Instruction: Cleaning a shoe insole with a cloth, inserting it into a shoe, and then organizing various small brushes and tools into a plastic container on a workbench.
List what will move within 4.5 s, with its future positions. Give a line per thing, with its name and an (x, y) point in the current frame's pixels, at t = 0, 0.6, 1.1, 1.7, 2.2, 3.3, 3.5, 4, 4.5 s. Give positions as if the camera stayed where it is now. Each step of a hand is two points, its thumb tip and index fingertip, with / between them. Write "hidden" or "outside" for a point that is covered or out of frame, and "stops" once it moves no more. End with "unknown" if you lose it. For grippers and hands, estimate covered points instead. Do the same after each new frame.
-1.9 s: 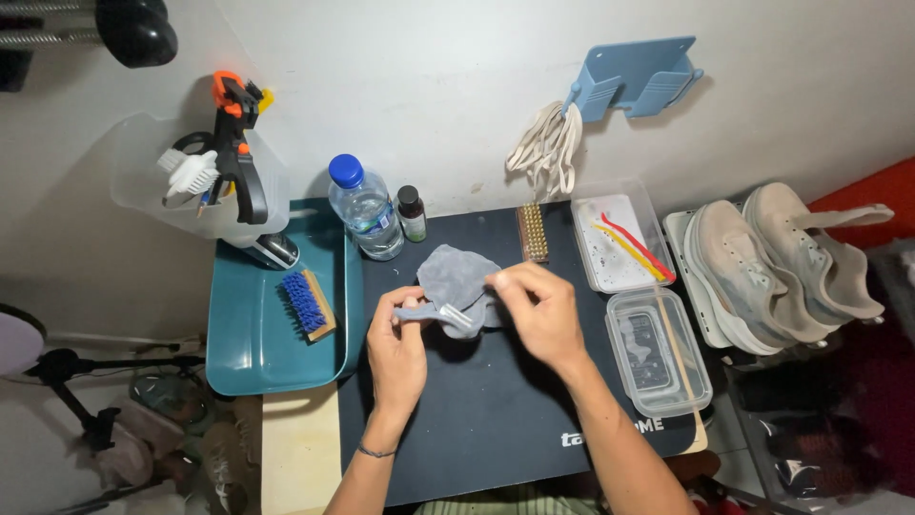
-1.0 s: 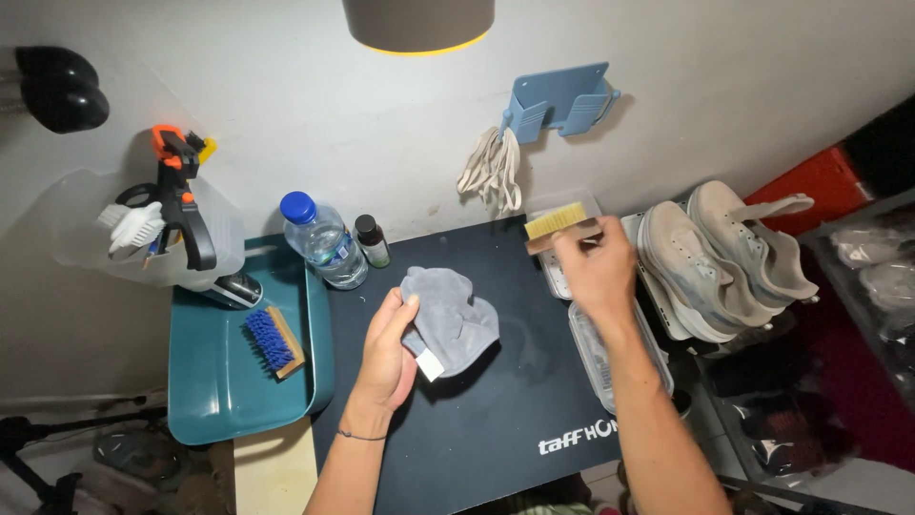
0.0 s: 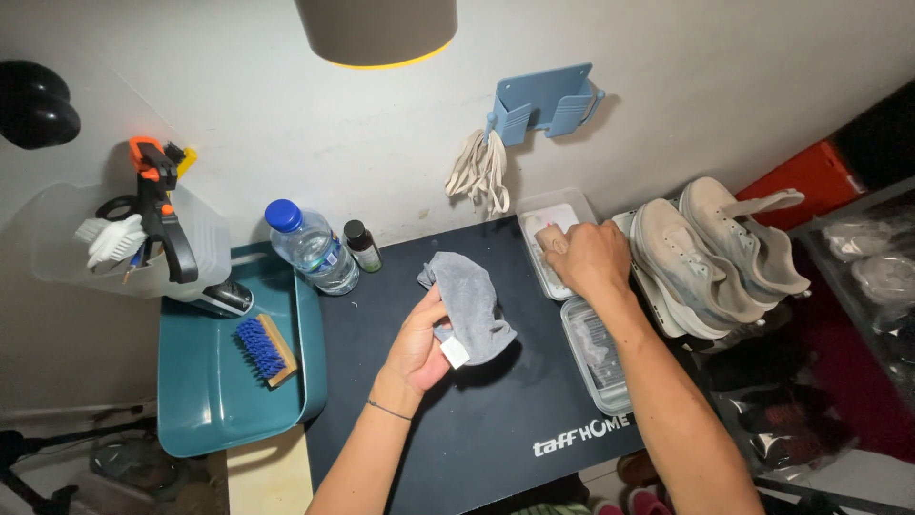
gray cloth: (469, 308) (476, 292) (488, 285) (490, 285) (485, 284) (460, 290) (465, 305) (454, 289) (460, 294)
wooden brush with yellow bristles: (550, 240) (552, 246) (601, 205) (587, 231) (582, 217) (484, 290) (488, 301) (477, 305) (474, 307)
left hand: (466, 302)/(467, 272) (486, 280)/(483, 267) (497, 260)/(494, 256) (501, 265)/(500, 259) (493, 264)/(493, 255) (448, 272)/(464, 252) (454, 293)/(480, 299) (447, 284)/(453, 296) (447, 277)/(466, 292)
right hand: (548, 257)/(569, 247) (545, 262)/(563, 246) (594, 218)/(626, 207) (581, 233)/(607, 227) (574, 227)/(601, 219) (482, 295)/(493, 281) (488, 296)/(493, 285) (473, 304)/(475, 289) (473, 305)/(474, 294)

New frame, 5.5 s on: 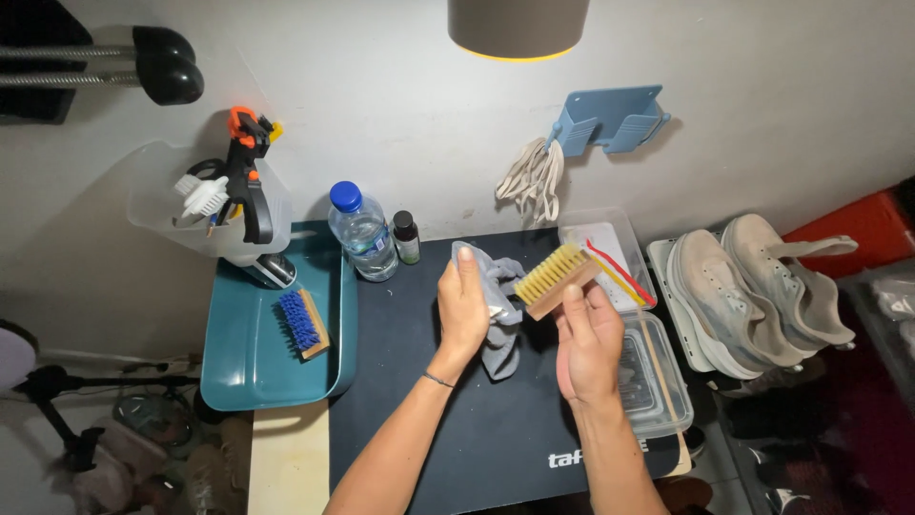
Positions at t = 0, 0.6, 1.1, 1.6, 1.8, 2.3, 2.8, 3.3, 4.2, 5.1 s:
gray cloth: (493, 303) (507, 284) stops
wooden brush with yellow bristles: (556, 279) (481, 314) (391, 318) (398, 324) stops
thin red brush: (619, 272) (619, 272) (619, 272) (619, 272) (634, 251) (657, 264) (673, 268) (672, 270) (673, 266) (695, 275)
thin yellow brush: (616, 280) (616, 280) (616, 280) (616, 280) (625, 259) (633, 268) (632, 271) (632, 282) (615, 286) (625, 287)
left hand: (457, 251)/(479, 283) (404, 307)/(418, 288) (404, 372)/(391, 349) (479, 362)/(477, 346) (499, 355)/(499, 340) (591, 333)/(594, 323) (615, 299)/(620, 327) (621, 299)/(619, 322) (614, 306)/(611, 320) (621, 311)/(603, 319)
right hand: (570, 283)/(572, 257) (483, 337)/(512, 322) (388, 350)/(411, 340) (619, 276)/(634, 256) (636, 282)/(637, 258) (631, 290)/(635, 282) (630, 299)/(626, 297) (640, 297)/(626, 292) (640, 293)/(639, 282) (650, 292)/(646, 287)

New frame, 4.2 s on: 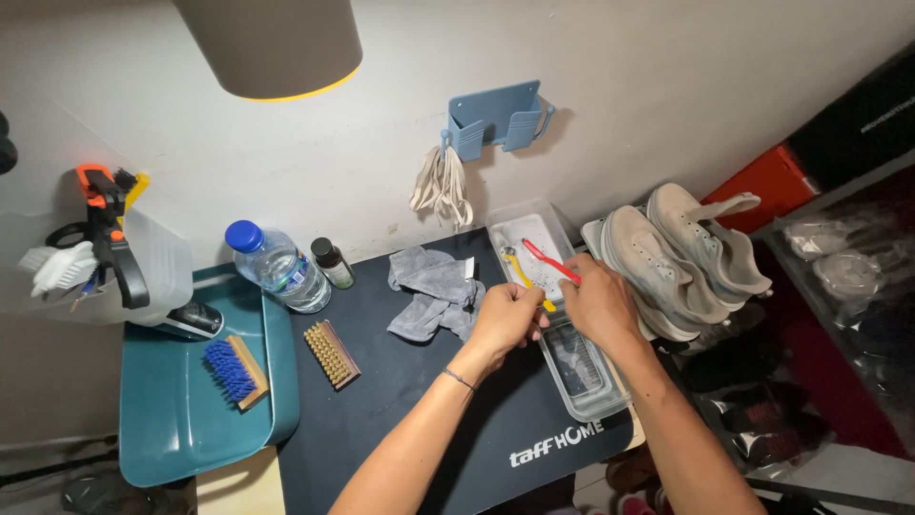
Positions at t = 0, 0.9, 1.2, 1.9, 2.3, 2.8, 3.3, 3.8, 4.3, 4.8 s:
gray cloth: (435, 293) (435, 293) (435, 293) (435, 293) (453, 294) (446, 289) (443, 294) (432, 299) (469, 299) (444, 299)
thin red brush: (552, 262) (564, 265) (561, 259) (557, 245) (551, 247) (565, 234) (576, 287) (583, 273) (585, 288) (576, 284)
thin yellow brush: (528, 282) (538, 279) (541, 282) (541, 296) stops
left hand: (543, 298)/(542, 311) (546, 302)/(532, 313) (558, 317)/(544, 323) (521, 316)/(508, 318) (445, 293)/(409, 269) (425, 285)/(411, 283) (407, 286)/(401, 284) (388, 284)/(384, 280) (444, 295)/(435, 288) (403, 297)/(398, 290)
right hand: (568, 280)/(567, 268) (577, 277)/(574, 273) (572, 271)/(564, 264) (566, 258)/(561, 250) (561, 259)/(555, 251) (600, 254)/(589, 241) (607, 310)/(607, 305) (619, 295)/(613, 290) (596, 325)/(597, 312) (593, 320)/(592, 304)

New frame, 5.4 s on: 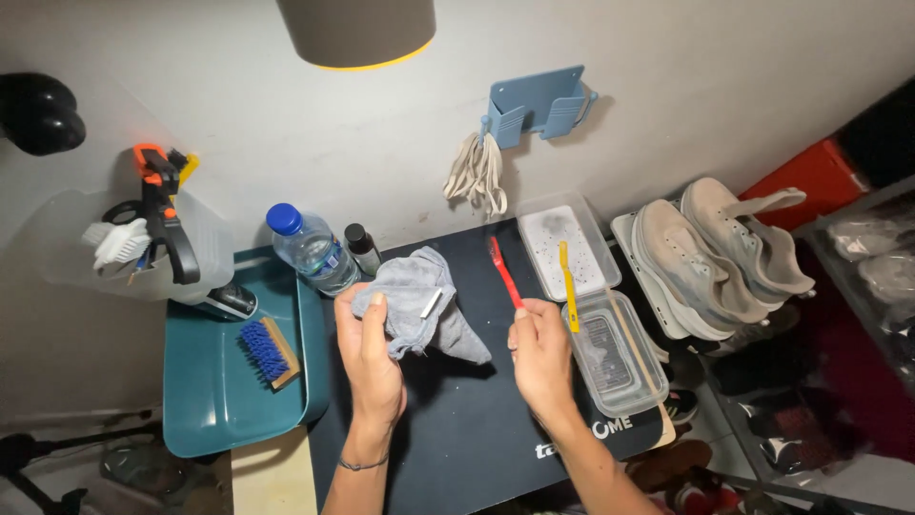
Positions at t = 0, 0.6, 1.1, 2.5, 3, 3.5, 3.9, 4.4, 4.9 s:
gray cloth: (422, 302) (427, 306) (445, 305) (494, 301) (499, 302) (494, 305) (494, 305) (494, 305) (431, 299)
thin red brush: (506, 275) (485, 258) (495, 258) stops
thin yellow brush: (569, 286) (569, 286) (569, 286) (578, 266) (583, 274) (578, 276) (581, 275) (589, 276) (528, 269)
left hand: (377, 296)/(373, 285) (392, 305)/(387, 293) (416, 301)/(411, 293) (482, 292)/(474, 278) (524, 305)/(550, 287) (535, 312)/(559, 295) (533, 314)/(557, 295) (529, 311)/(552, 293) (400, 294)/(411, 264)
right hand: (523, 312)/(517, 309) (502, 288)/(501, 279) (505, 288)/(505, 277) (600, 297)/(594, 279) (604, 305)/(598, 286) (597, 308)/(592, 290) (602, 315)/(594, 290) (607, 313)/(598, 288) (545, 308)/(540, 298)

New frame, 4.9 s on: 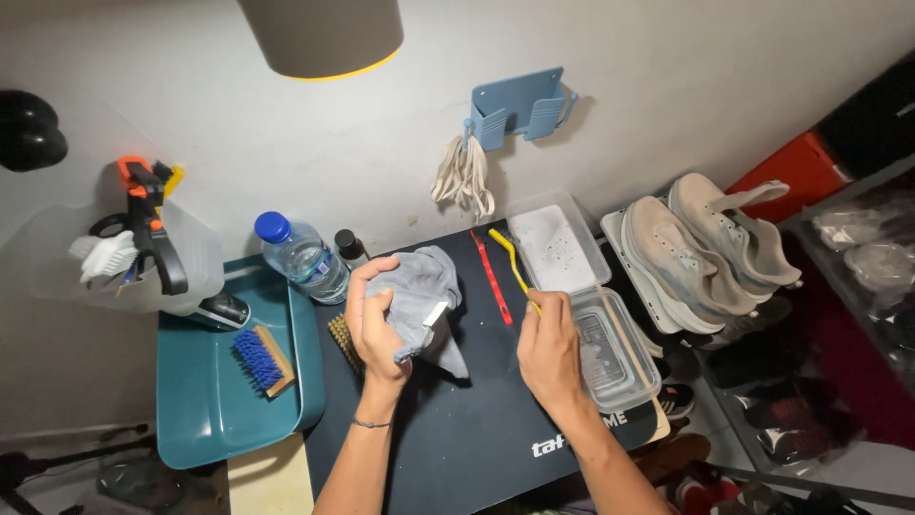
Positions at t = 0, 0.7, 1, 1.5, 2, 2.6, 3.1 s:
gray cloth: (420, 300) (427, 323) (429, 324) (432, 327) (435, 312) (430, 299) (424, 282)
thin yellow brush: (513, 266) (467, 262) (466, 262) (455, 259) stops
left hand: (388, 296)/(398, 266) (397, 313)/(381, 284) (397, 313)/(387, 284) (419, 304)/(427, 279) (421, 292)/(420, 282) (399, 275)/(410, 265) (412, 329)/(417, 298)
right hand: (534, 305)/(529, 295) (489, 304)/(484, 293) (488, 305)/(483, 292) (434, 317)/(427, 303) (437, 305)/(451, 293) (429, 280)/(444, 277) (425, 275)/(428, 261)

